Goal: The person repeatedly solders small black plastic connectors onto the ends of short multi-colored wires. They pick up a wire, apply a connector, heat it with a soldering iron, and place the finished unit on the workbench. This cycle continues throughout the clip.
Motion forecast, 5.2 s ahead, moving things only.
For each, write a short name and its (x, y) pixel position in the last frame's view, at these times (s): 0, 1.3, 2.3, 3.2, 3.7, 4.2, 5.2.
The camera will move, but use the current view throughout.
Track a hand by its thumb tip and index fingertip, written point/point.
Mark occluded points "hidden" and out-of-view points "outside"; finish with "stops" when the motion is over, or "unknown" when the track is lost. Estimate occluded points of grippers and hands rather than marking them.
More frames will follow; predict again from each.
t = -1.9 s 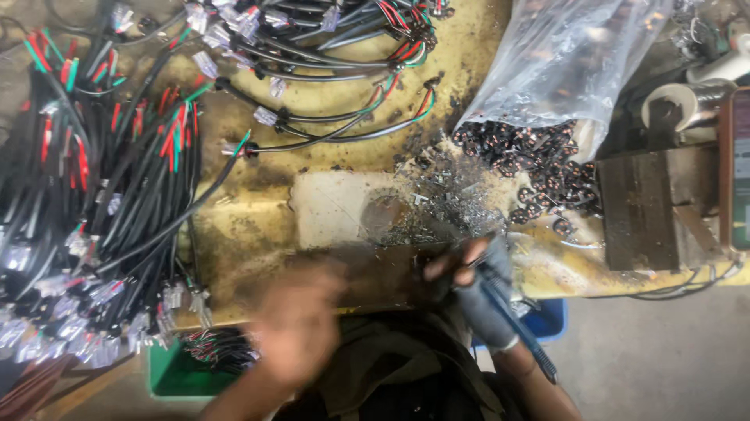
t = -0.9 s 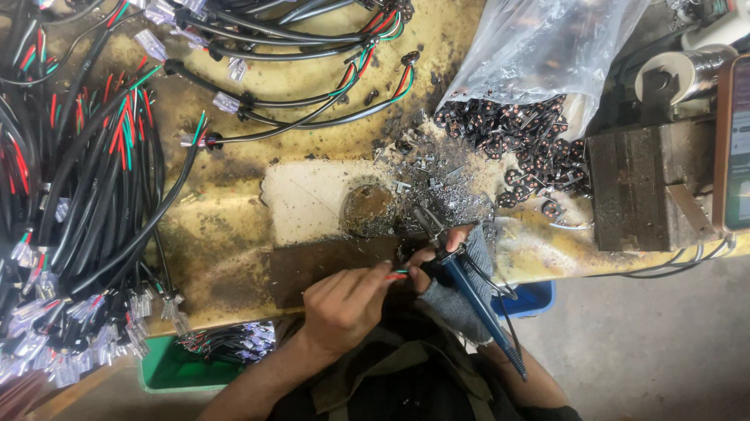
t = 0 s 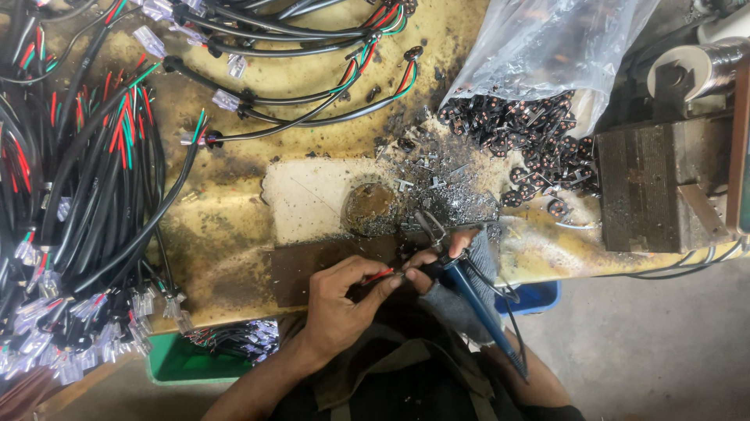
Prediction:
blue-handled soldering iron: (469, 292) (474, 326) (486, 329) (490, 327) (484, 333) (444, 289) (467, 299)
short black cable with red and green wires: (366, 282) (376, 275) (379, 274) (378, 272) (379, 273) (378, 266) (374, 275)
small black plastic connector: (401, 274) (401, 263) (404, 262) (403, 261) (404, 262) (405, 249) (400, 277)
right hand: (410, 273)/(444, 252) (437, 299)/(446, 297) (443, 296)/(455, 290) (449, 289)/(456, 282) (445, 295)/(455, 298) (405, 262)/(418, 257) (407, 288)/(419, 278)

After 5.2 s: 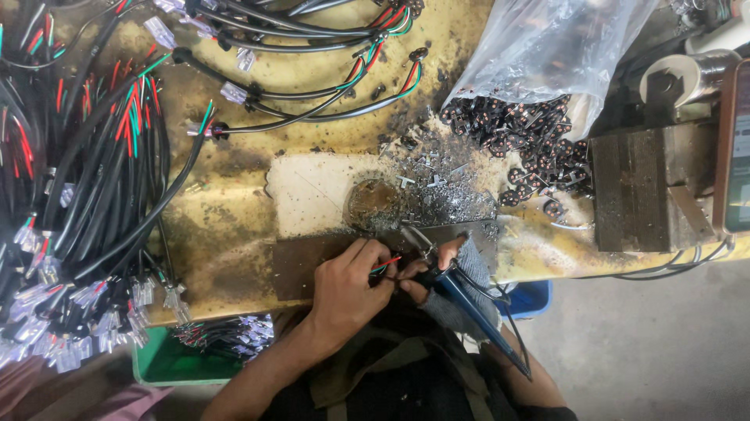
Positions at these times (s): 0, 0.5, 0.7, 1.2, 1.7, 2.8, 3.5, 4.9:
blue-handled soldering iron: (463, 299) (453, 300) (450, 295) (445, 296) (427, 301) (450, 312) (457, 328) (469, 334)
short black cable with red and green wires: (373, 272) (367, 280) (365, 281) (352, 240) (365, 275) (366, 276) (373, 274) (377, 268)
small black plastic connector: (397, 276) (395, 264) (394, 262) (376, 245) (383, 262) (387, 261) stops
left hand: (391, 271)/(385, 261) (388, 270)/(383, 262) (390, 268)/(386, 260) (367, 226)/(355, 234) (377, 263)/(372, 269) (384, 266)/(374, 264) (390, 263)/(377, 265) (383, 264)/(376, 259)
right hand: (403, 288)/(415, 278) (400, 264)/(418, 262) (398, 266)/(409, 263) (395, 265)/(420, 257) (395, 283)/(410, 266) (416, 284)/(433, 269) (433, 287)/(444, 286) (432, 292)/(444, 291)

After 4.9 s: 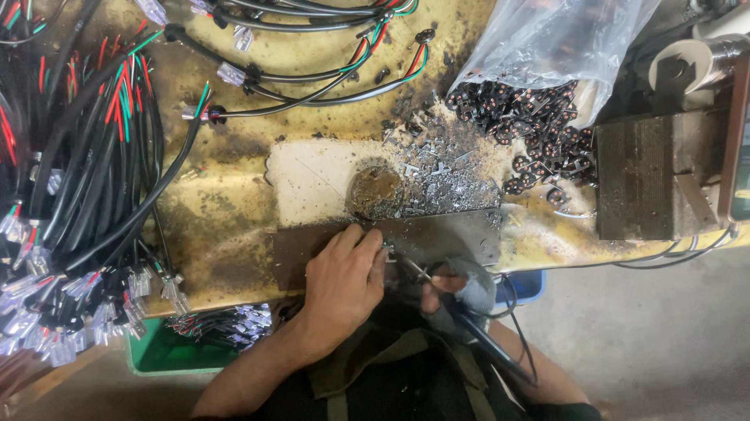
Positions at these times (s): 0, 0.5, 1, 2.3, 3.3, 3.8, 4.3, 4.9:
blue-handled soldering iron: (469, 323) (459, 320) (471, 312) (530, 224) (491, 280) (469, 267) (456, 274) (439, 285)
right hand: (432, 281)/(443, 280) (431, 278)/(441, 278) (431, 277)/(442, 274) (530, 170)/(551, 177) (449, 242)/(485, 233) (446, 235)/(461, 212) (404, 241)/(435, 226) (399, 250)/(411, 245)

